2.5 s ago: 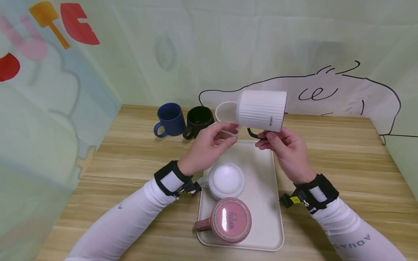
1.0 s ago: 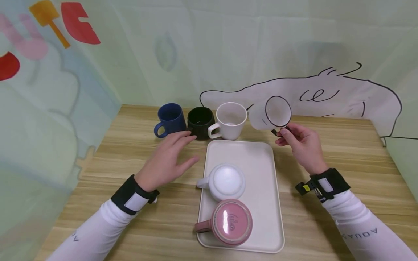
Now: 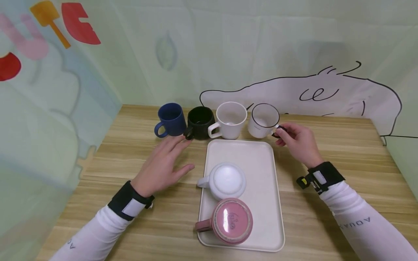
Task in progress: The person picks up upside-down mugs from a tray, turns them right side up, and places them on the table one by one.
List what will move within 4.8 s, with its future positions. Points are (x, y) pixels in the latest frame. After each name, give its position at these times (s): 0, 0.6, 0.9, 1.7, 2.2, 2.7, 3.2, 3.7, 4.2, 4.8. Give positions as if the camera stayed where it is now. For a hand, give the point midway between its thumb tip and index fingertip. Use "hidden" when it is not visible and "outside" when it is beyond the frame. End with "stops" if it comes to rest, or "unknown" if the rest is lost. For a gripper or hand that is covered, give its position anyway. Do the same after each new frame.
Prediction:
left hand: (185, 154) (185, 157) (183, 159) (182, 163) (181, 164) (183, 165) (188, 167) (196, 171) (199, 177) (202, 181)
right hand: (268, 130) (266, 131) (265, 131) (266, 131) (267, 132) (274, 131) (282, 134) (282, 149) (281, 166) (281, 179)

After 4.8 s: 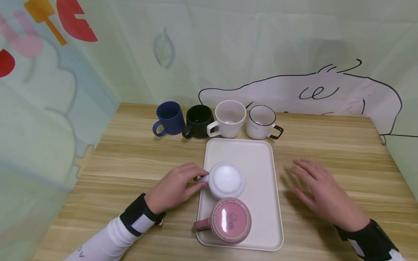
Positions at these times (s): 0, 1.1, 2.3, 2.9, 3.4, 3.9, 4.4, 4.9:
plain smooth white mug: (226, 181) (230, 180) (240, 142) (248, 125) (254, 124) (250, 129) (251, 131) (256, 133)
left hand: (201, 180) (204, 179) (211, 148) (221, 138) (230, 140) (232, 140) (228, 142) (214, 140)
right hand: (280, 178) (278, 181) (265, 163) (242, 151) (239, 143) (241, 145) (248, 147) (261, 150)

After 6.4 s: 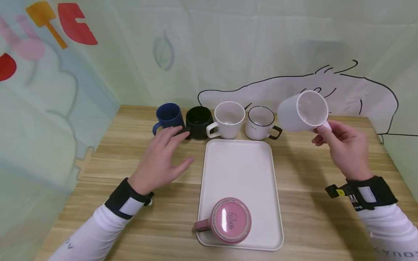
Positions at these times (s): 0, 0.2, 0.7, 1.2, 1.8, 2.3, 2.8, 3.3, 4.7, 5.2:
plain smooth white mug: (302, 112) (304, 112) (303, 115) (298, 121) (294, 126) stops
left hand: (183, 147) (182, 149) (181, 155) (181, 158) (180, 160) (179, 163) (178, 167) unknown
right hand: (308, 126) (310, 125) (307, 126) (301, 130) (296, 133) (295, 134) (295, 134) (296, 135) (301, 139) (285, 167)

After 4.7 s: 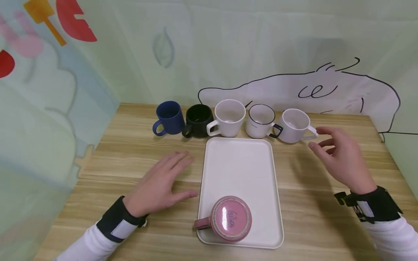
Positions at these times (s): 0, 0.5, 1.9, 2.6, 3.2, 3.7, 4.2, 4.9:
tall pink mug with ghost pattern: (231, 218) (231, 218) (232, 217) (231, 209) (233, 178) (237, 149) (244, 137) (251, 134)
left hand: (188, 174) (196, 205) (205, 219) (205, 210) (204, 181) (207, 155) (217, 145) (226, 142)
right hand: (302, 137) (285, 165) (275, 197) (272, 198) (268, 191) (261, 175) (245, 166) (243, 150)

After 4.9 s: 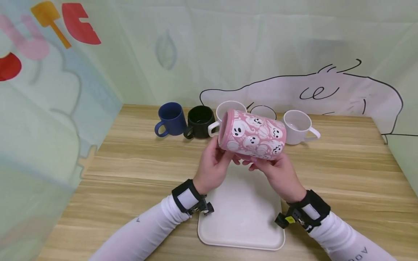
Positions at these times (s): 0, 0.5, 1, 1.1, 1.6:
tall pink mug with ghost pattern: (252, 135) (251, 134) (251, 135) (252, 135) (268, 130)
left hand: (227, 143) (229, 142) (229, 146) (228, 146) (214, 142)
right hand: (244, 151) (247, 151) (254, 151) (257, 150) (279, 145)

